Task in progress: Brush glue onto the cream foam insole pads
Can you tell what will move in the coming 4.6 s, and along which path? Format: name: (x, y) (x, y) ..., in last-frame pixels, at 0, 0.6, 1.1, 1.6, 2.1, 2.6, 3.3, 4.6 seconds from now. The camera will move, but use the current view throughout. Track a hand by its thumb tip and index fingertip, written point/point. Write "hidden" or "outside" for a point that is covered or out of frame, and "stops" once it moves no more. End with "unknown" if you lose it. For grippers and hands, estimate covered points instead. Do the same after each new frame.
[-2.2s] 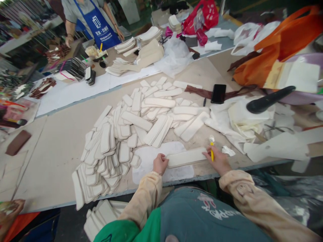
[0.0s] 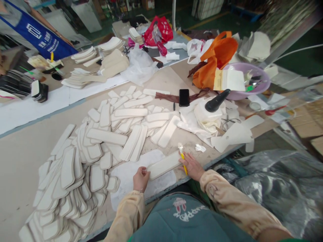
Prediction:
yellow-handled glue brush: (183, 160) (188, 156) (187, 153) (184, 156) (159, 163) (147, 167) (142, 171) (151, 164)
cream foam insole pad: (164, 165) (167, 165) (166, 166) (164, 169) (142, 181) (119, 176) (110, 175) (58, 170)
left hand: (148, 172)/(146, 170) (148, 174)/(146, 170) (148, 176)/(146, 173) (152, 176)/(146, 162) (117, 172)/(123, 160) (92, 165)/(95, 162) (82, 167)/(86, 164) (46, 166)/(48, 164)
right hand: (181, 167)/(180, 161) (184, 158)/(183, 153) (183, 159)/(183, 153) (177, 164)/(179, 156) (147, 172)/(155, 163) (136, 180)/(145, 165) (130, 182)/(140, 170) (142, 169)/(148, 161)

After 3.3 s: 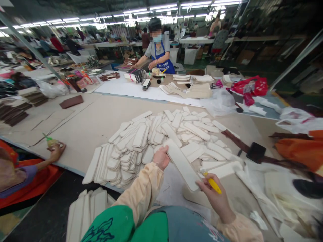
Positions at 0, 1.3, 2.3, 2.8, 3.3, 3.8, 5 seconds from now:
yellow-handled glue brush: (212, 183) (213, 184) (217, 208) (205, 200) (236, 212) (238, 214) (247, 222)
cream foam insole pad: (183, 164) (141, 133) stops
left hand: (169, 144)/(169, 143) (141, 126)/(140, 125) (189, 203)/(189, 182) (189, 200)/(189, 183) stops
right hand: (198, 182)/(206, 179) (202, 180)/(207, 179) (212, 204)/(209, 207) (200, 196)/(198, 200) (230, 206)/(226, 209) (231, 208)/(227, 211) (242, 217)/(238, 217)

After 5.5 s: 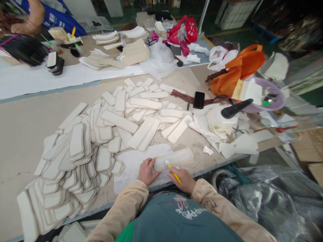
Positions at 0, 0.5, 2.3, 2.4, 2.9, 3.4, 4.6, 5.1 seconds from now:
yellow-handled glue brush: (174, 173) (200, 164) (206, 164) (208, 161) (215, 170) (201, 156) (194, 151) (193, 150)
cream foam insole pad: (141, 132) (141, 132) (134, 124) (145, 133) (186, 180) (177, 160) (172, 159) (172, 158)
left hand: (160, 172)/(155, 159) (159, 172)/(156, 159) (122, 135)/(126, 136) (131, 143)/(134, 147) (170, 188)/(170, 189) (156, 165)/(156, 169) (156, 163)/(155, 166) (155, 163)/(155, 166)
right hand: (171, 174)/(170, 175) (194, 163)/(193, 164) (199, 161)/(198, 157) (202, 165)/(203, 160) (206, 170)/(210, 169) (194, 158)/(195, 156) (190, 152)/(190, 150) (190, 150)/(190, 149)

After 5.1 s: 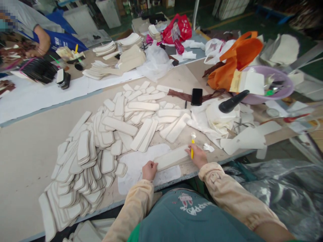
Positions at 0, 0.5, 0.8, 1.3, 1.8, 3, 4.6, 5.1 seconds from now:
yellow-handled glue brush: (192, 149) (194, 146) (172, 167) (191, 154) (197, 148) (166, 152) (162, 157) (158, 161)
cream foam insole pad: (172, 158) (172, 158) (173, 157) (172, 157) (173, 157) (150, 167) (135, 159) (130, 161)
left hand: (156, 163)/(155, 167) (155, 163)/(154, 167) (155, 163)/(154, 167) (155, 163)/(154, 165) (156, 163)/(154, 161) (141, 154)/(145, 149) (112, 145)/(114, 141) (125, 156)/(126, 151)
right hand: (188, 149)/(189, 147) (189, 148)/(189, 146) (170, 172)/(169, 167) (189, 158)/(188, 153) (191, 150)/(192, 147) (152, 157)/(159, 151) (151, 168)/(159, 158) (146, 168)/(155, 158)

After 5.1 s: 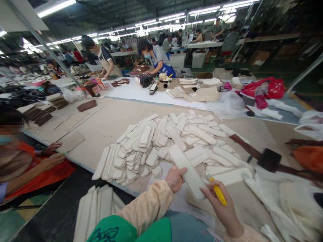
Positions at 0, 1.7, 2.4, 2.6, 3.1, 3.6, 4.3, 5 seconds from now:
yellow-handled glue brush: (218, 191) (219, 190) (225, 215) (214, 206) (218, 206) (248, 225) (232, 215) (229, 216)
cream foam insole pad: (188, 171) (145, 133) (150, 131) stops
left hand: (186, 164)/(185, 161) (144, 126)/(142, 125) (193, 204)/(193, 184) stops
right hand: (203, 187)/(212, 186) (208, 186)/(211, 189) (220, 208)/(216, 210) (210, 201)/(206, 204) (214, 200)/(210, 204) (241, 219)/(239, 219) (224, 207)/(221, 210) (225, 210)/(221, 209)

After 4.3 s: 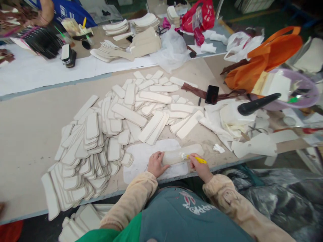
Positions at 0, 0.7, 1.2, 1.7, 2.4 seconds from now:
yellow-handled glue brush: (196, 159) (195, 161) (178, 164) (191, 163) (210, 158)
right hand: (190, 156)/(189, 159) (191, 159)/(188, 158) (174, 163)/(172, 167) (185, 160)/(184, 164) (206, 158)/(204, 158)

